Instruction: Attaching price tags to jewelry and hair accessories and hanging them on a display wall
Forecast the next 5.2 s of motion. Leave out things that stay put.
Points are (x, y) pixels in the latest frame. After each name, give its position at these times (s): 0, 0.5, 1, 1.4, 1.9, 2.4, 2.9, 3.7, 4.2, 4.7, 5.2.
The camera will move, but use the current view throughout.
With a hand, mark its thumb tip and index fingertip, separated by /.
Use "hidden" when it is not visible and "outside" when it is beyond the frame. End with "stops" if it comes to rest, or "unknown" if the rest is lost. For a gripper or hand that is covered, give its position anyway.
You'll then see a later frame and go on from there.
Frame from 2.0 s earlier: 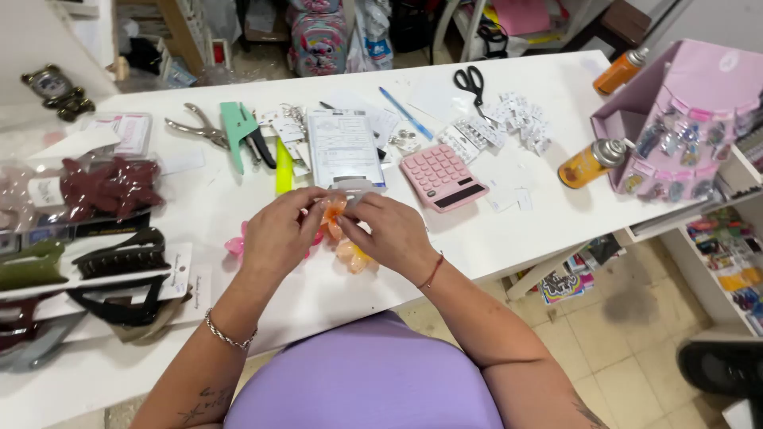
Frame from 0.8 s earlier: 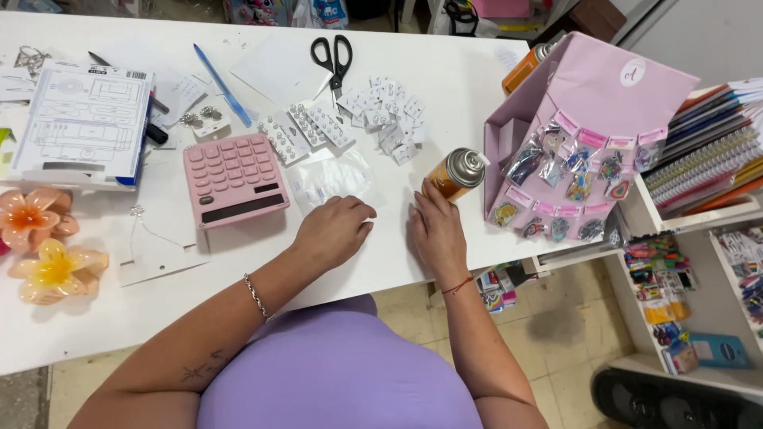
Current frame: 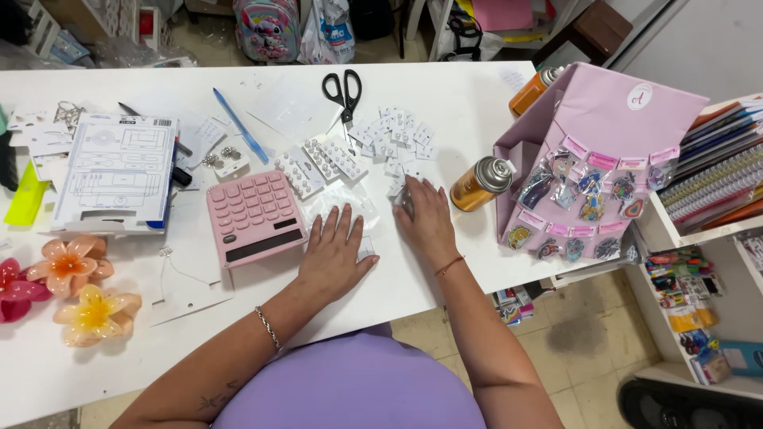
pile of small white earring cards: (396, 141) (394, 146) (390, 156) (391, 191) (404, 223) (410, 231) stops
left hand: (378, 256)/(360, 222) (383, 223)/(386, 209) (378, 210)/(380, 202) (365, 206)/(367, 195) (371, 228)/(375, 215) (360, 238)/(353, 213) (374, 232)/(376, 216) (392, 224)/(396, 211) (391, 230)/(392, 223) (386, 236)/(384, 224) (370, 215)/(377, 195)
right hand: (396, 210)/(407, 179) (405, 202)/(400, 183) (385, 141)/(393, 123) (374, 157)/(379, 143) (395, 174)/(388, 159) (414, 195)/(399, 177) (467, 215)/(458, 206) (434, 209)/(437, 191) (411, 241)/(402, 234) (456, 208)/(452, 198) (437, 199)/(430, 183)

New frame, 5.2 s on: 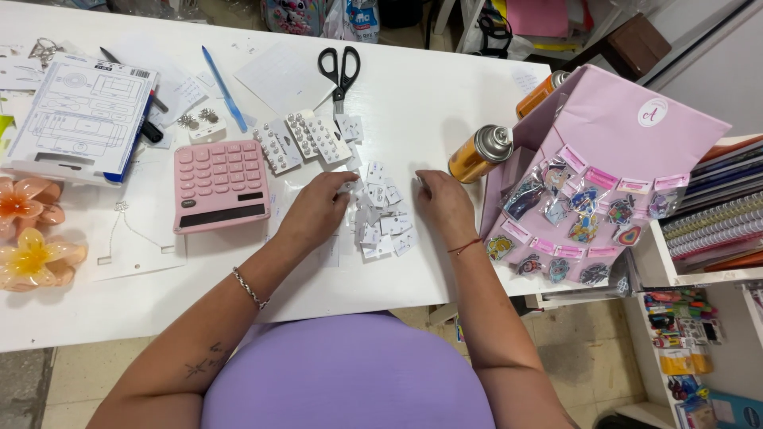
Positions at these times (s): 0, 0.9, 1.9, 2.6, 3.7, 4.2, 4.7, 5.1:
small white earring card: (359, 214) (364, 206) outside outside hidden hidden hidden outside
small white stud earring card: (418, 176) (445, 207) hidden hidden hidden hidden hidden hidden
left hand: (344, 195)/(355, 176) (354, 225)/(351, 201) outside outside unknown
right hand: (423, 191)/(419, 174) (378, 218)/(383, 197) outside outside outside outside outside outside

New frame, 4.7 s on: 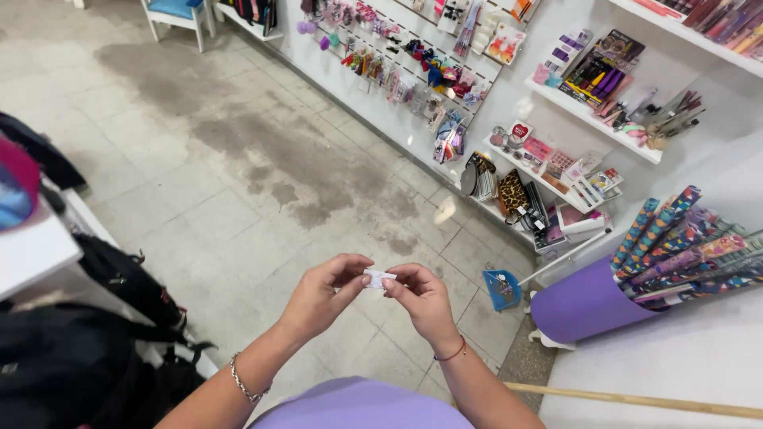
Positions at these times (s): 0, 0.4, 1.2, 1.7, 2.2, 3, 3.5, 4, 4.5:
small white earring card: (379, 279) (401, 147) (362, 5) outside outside outside outside stops
left hand: (366, 280)/(371, 266) (396, 143)/(400, 134) (357, 0)/outside outside outside outside outside stops
right hand: (386, 285)/(388, 274) (408, 154)/(409, 148) (365, 9)/(367, 7) outside outside outside outside stops

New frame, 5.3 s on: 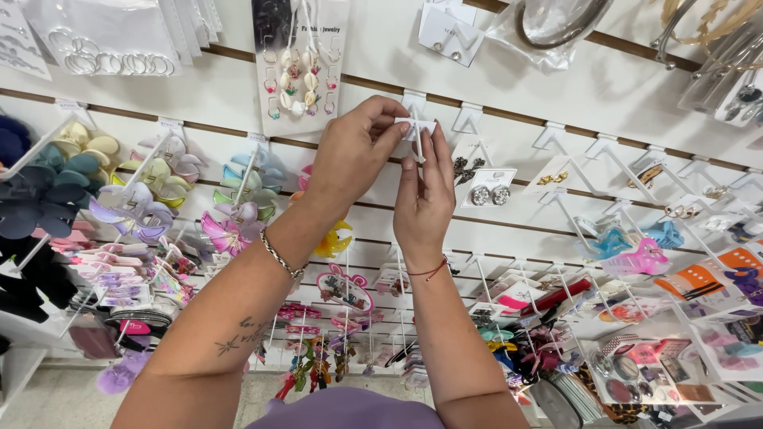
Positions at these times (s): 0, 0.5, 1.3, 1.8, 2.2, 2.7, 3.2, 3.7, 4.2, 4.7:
left hand: (404, 125)/(407, 115) (396, 131)/(395, 103) (575, 408)/(585, 394) outside outside unknown
right hand: (414, 161)/(429, 131) (412, 163)/(428, 131) outside/(588, 415) outside outside unknown

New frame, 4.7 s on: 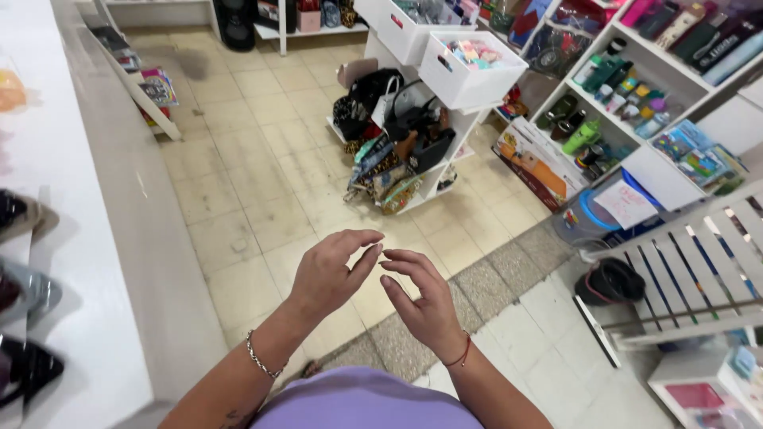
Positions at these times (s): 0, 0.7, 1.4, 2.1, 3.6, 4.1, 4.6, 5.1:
small white earring card: hidden hidden hidden hidden (39, 5) (231, 85) (295, 183) (403, 332)
left hand: (379, 249)/(380, 237) (269, 55)/(268, 53) outside outside (43, 14)/(43, 22) (237, 83)/(233, 92) (300, 175)/(297, 186) (406, 321)/(406, 336)
right hand: (385, 277)/(382, 263) (302, 58)/(296, 54) outside outside outside (225, 83)/(225, 84) (285, 186)/(287, 191) (394, 335)/(398, 342)

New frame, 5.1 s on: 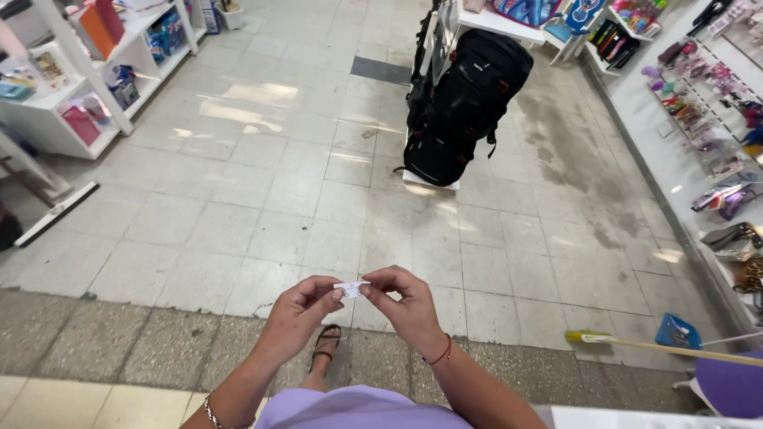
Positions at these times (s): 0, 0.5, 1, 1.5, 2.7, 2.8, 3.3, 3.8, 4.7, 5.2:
small white earring card: (351, 288) (492, 159) (619, 122) (671, 74) (732, 21) (740, 16) outside outside outside outside
left hand: (340, 295)/(343, 287) (484, 157)/(488, 159) (613, 116)/(615, 118) (666, 69)/(668, 74) (730, 17)/(730, 20) (737, 12)/(738, 15) outside outside outside outside
right hand: (363, 289)/(366, 280) (499, 164)/(503, 161) (622, 130)/(629, 128) (675, 80)/(679, 78) (736, 24)/(742, 24) (743, 20)/(748, 20) outside outside outside outside

